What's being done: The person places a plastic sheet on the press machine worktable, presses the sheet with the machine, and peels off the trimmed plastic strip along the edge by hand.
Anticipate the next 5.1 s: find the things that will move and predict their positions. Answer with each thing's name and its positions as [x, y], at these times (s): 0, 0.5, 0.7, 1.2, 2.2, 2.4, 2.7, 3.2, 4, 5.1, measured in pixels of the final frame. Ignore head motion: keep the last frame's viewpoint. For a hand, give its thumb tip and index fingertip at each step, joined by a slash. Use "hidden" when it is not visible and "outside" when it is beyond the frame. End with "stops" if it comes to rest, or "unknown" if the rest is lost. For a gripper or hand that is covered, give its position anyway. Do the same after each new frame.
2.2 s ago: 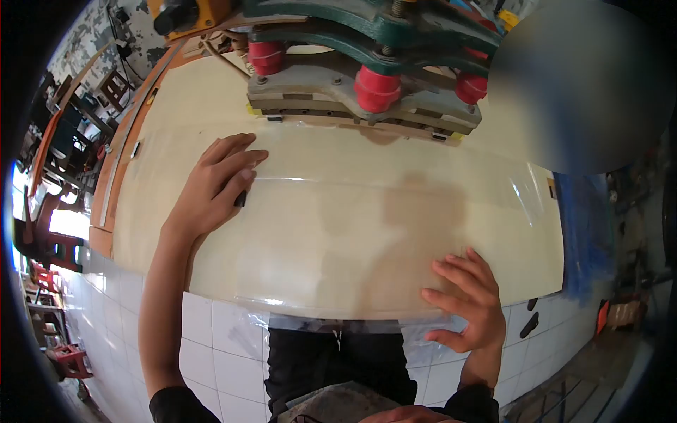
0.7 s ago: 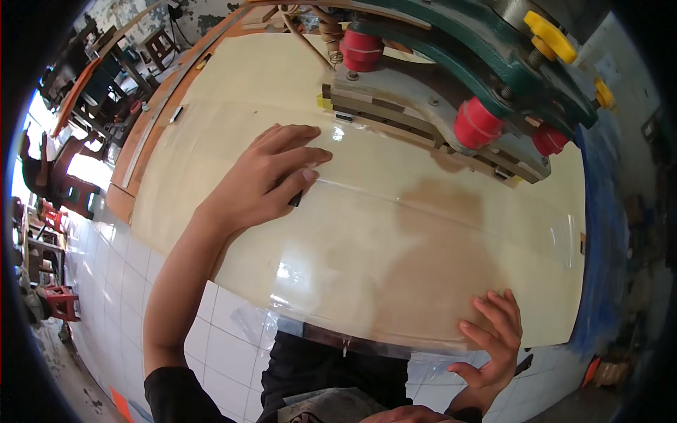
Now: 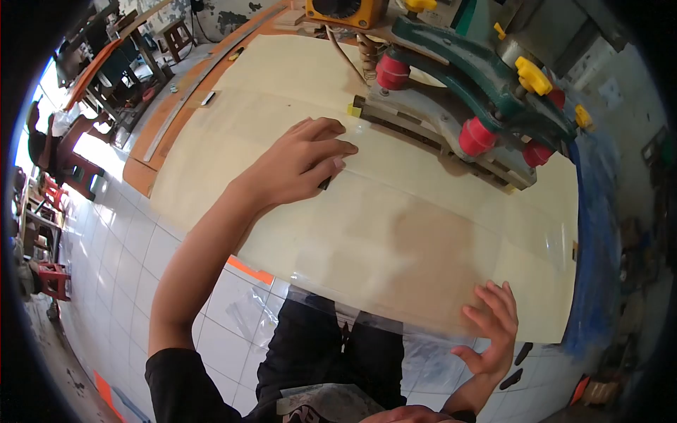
clear plastic sheet: [400, 243] [401, 241] [411, 245] [409, 241] [409, 241] [409, 241] [409, 241] [409, 241] [409, 241] [385, 251]
left hand: [336, 162]/[349, 149] [334, 153]/[348, 142] [331, 150]/[344, 138] [175, 160]/[196, 154] [157, 167]/[179, 181] [157, 168]/[177, 182] [156, 168]/[177, 183] [155, 167]/[176, 179] [153, 168]/[175, 180] [165, 179]/[184, 192]
right hand: [447, 351]/[467, 310] [461, 360]/[478, 311] [487, 356]/[492, 312] [568, 307]/[565, 300] [572, 317]/[565, 310] [573, 318]/[565, 311] [572, 319]/[565, 312] [571, 318]/[564, 313] [568, 312]/[561, 310] [518, 352]/[517, 345]

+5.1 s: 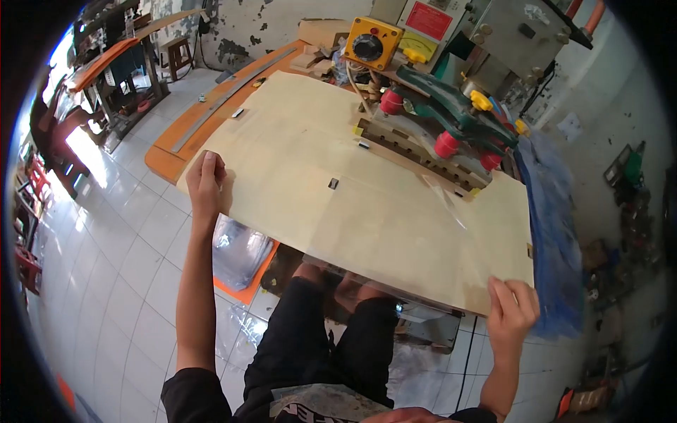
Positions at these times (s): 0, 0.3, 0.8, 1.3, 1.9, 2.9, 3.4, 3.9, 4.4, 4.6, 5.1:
clear plastic sheet: [383, 227] [384, 239] [376, 247] [375, 247] [400, 228] [457, 191] [457, 192] [448, 204] stops
right hand: [499, 291]/[497, 281] [564, 328]/[568, 318] [505, 253]/[517, 235] [460, 256]/[467, 235] [524, 230]/[527, 225] [565, 186]/[560, 183] [551, 183]/[553, 178] [521, 156]/[518, 152] stops

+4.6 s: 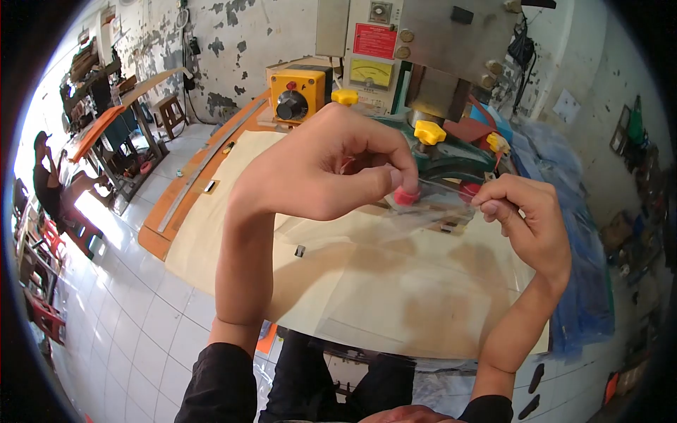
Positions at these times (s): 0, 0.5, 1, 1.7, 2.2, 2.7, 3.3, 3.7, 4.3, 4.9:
clear plastic sheet: [407, 270] [406, 271] [407, 271] [403, 278] [401, 283] [400, 281] [386, 273] [379, 265] [389, 251] [388, 240]
left hand: [388, 182]/[393, 187] [393, 178]/[391, 183] [392, 180]/[392, 182] [429, 207]/[420, 197] [434, 220]/[425, 206] [428, 213]/[417, 202] [397, 188]/[382, 184] [363, 159]/[351, 158] [348, 134]/[331, 135] [289, 102]/[284, 109]
right hand: [487, 205]/[483, 200] [486, 204]/[481, 201] [489, 208]/[486, 208] [441, 207]/[443, 202] [444, 201]/[446, 212] [447, 202]/[446, 211] [461, 206]/[460, 215] [468, 225]/[472, 224] [502, 203]/[500, 208] [537, 210]/[535, 214]

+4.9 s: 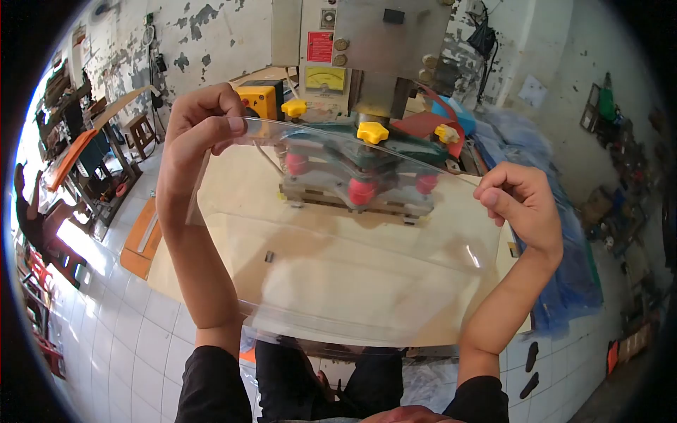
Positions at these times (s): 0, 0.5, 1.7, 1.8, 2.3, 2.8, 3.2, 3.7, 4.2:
clear plastic sheet: [344, 238] [356, 233] [360, 231] [360, 231] [359, 231] stops
left hand: [232, 125]/[230, 131] [222, 116]/[222, 124] [222, 110]/[221, 119] stops
right hand: [481, 194]/[481, 198] [491, 211]/[495, 206] [509, 177]/[502, 179] [508, 177]/[502, 178] [503, 175]/[499, 176] [497, 175]/[495, 176] [497, 175]/[495, 176] [498, 175]/[496, 176] [489, 191]/[482, 162]

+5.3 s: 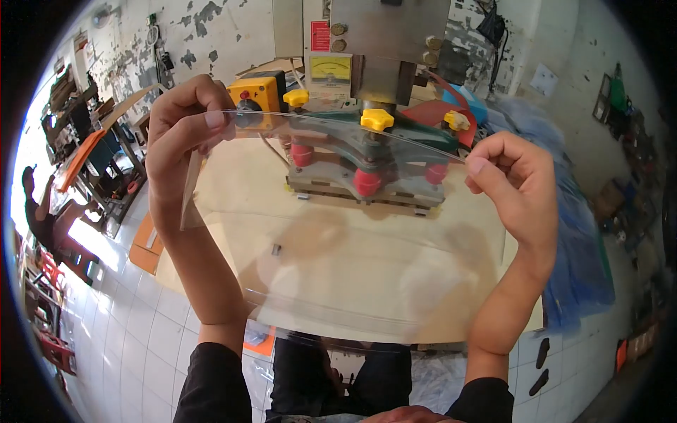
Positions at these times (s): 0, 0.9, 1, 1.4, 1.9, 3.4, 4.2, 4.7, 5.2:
clear plastic sheet: [344, 233] [344, 235] [344, 235] [342, 237] [331, 239] [336, 238] [319, 240] [329, 277] [343, 243]
left hand: [211, 117]/[215, 123] [217, 118]/[221, 123] [218, 118]/[221, 124] [223, 119]/[225, 125] [228, 122]/[229, 127] [218, 122]/[220, 127] [223, 124]/[221, 129] [257, 201]/[255, 184] [186, 135]/[193, 133]
right hand: [471, 164]/[470, 167] [495, 156]/[483, 158] [493, 163]/[484, 160] [484, 172]/[481, 164] [470, 179]/[468, 173] [513, 151]/[513, 154] [658, 285]/[630, 289] [452, 240]/[407, 180] [500, 195]/[496, 179]

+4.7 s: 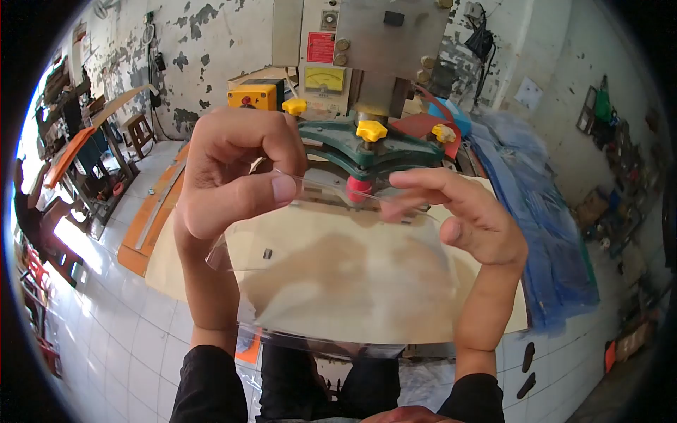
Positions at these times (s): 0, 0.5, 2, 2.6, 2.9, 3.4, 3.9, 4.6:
clear plastic sheet: [338, 264] [347, 237] [350, 235] [350, 236] [349, 235] [349, 235] [368, 238] [369, 251]
left hand: [279, 195]/[272, 181] [205, 132]/[209, 132] unknown
right hand: [443, 233]/[402, 184] [482, 198]/[479, 185] [489, 195]/[475, 169] [490, 193]/[474, 172] [489, 194]/[471, 170] [489, 194]/[475, 171] [499, 178]/[494, 157] [421, 184]/[419, 177]

